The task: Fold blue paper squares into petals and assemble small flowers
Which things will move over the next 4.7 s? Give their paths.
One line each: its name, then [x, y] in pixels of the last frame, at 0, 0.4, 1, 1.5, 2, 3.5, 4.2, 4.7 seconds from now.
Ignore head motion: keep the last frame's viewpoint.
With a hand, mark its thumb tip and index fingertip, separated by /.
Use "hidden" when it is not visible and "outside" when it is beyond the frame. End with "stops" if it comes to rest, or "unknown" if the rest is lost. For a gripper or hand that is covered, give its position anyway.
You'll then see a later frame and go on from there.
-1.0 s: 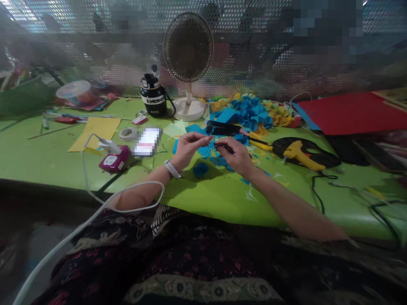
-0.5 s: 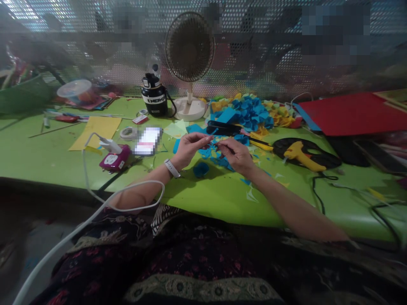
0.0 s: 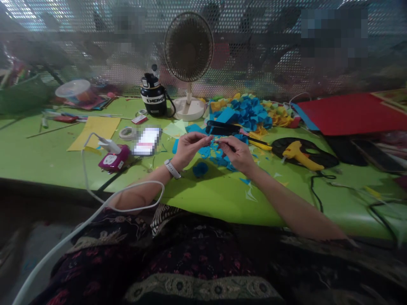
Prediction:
left hand: [212, 138]/[208, 140] [212, 139]/[207, 141] [213, 139]/[209, 140] [213, 138]/[208, 142] [212, 137]/[207, 140] [207, 132]/[204, 135] [210, 140]/[209, 139] [213, 149]/[214, 149]
right hand: [219, 144]/[214, 143] [215, 147]/[215, 143] [216, 148]/[215, 142] [218, 146]/[213, 144] [218, 146]/[214, 146] [212, 152]/[218, 153] [220, 147]/[218, 145] [217, 150]/[215, 146]

